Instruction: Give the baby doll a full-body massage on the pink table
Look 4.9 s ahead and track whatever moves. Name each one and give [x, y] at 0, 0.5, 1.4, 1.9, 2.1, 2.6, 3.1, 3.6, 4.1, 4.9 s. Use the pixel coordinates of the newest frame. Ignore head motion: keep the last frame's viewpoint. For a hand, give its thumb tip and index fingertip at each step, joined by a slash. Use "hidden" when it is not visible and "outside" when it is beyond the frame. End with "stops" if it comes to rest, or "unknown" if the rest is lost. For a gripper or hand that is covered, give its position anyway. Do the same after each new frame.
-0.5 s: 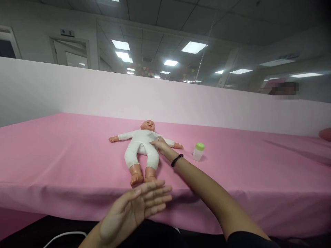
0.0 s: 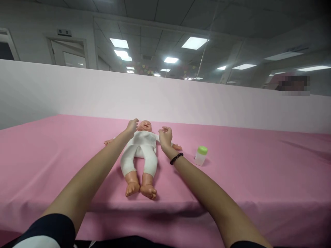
left hand: [138, 121]/[139, 122] [145, 120]/[142, 119] [144, 123]/[144, 121] [144, 124]/[144, 122] [145, 124]/[144, 122] [144, 124]/[144, 122] [144, 124]/[144, 122] [145, 125]/[143, 121] [144, 129]/[141, 120] [143, 130]/[141, 120]
right hand: [160, 131]/[163, 129] [149, 121]/[148, 122] [148, 124]/[148, 122] [147, 123]/[148, 122] [147, 124]/[148, 122] [147, 123]/[148, 122] [147, 123]/[148, 122] [146, 125]/[148, 121] [145, 130]/[149, 122] [146, 130]/[149, 122]

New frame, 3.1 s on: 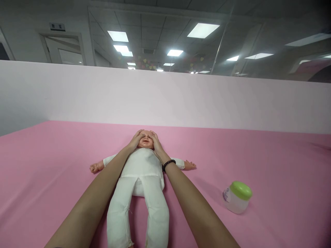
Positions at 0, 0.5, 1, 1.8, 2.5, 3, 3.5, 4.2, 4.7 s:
left hand: [145, 135]/[145, 131] [146, 138]/[143, 130] [144, 144]/[140, 129] [144, 145]/[140, 129] [145, 146]/[141, 130] [145, 146]/[140, 129] [145, 142]/[140, 130] [110, 162]/[108, 159] [110, 149]/[106, 146]
right hand: [149, 134]/[150, 131] [147, 139]/[151, 130] [146, 145]/[151, 131] [147, 145]/[152, 131] [148, 138]/[148, 132] [147, 141]/[149, 131] [149, 137]/[151, 130] [184, 167]/[184, 163] [184, 153]/[197, 148]

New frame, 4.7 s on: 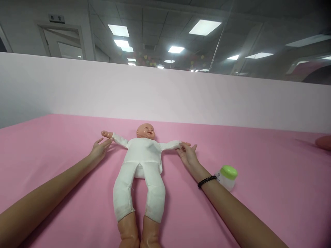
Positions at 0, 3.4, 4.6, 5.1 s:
left hand: [113, 139]/[108, 136] [120, 140]/[116, 138] [124, 141]/[122, 137] [129, 148]/[129, 143]
right hand: [179, 144]/[192, 140] [174, 145]/[179, 141] [170, 147]/[173, 141] [164, 153]/[164, 145]

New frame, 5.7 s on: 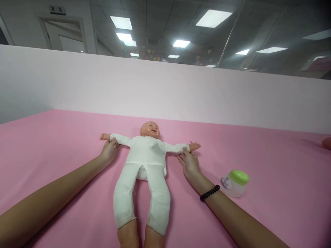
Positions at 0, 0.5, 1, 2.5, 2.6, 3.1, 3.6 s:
right hand: [183, 147]/[183, 148] [183, 147]/[183, 148] [182, 146]/[184, 146] [195, 145]/[196, 144] [195, 145]/[196, 144] [189, 146]/[191, 144] [188, 150]/[195, 146]

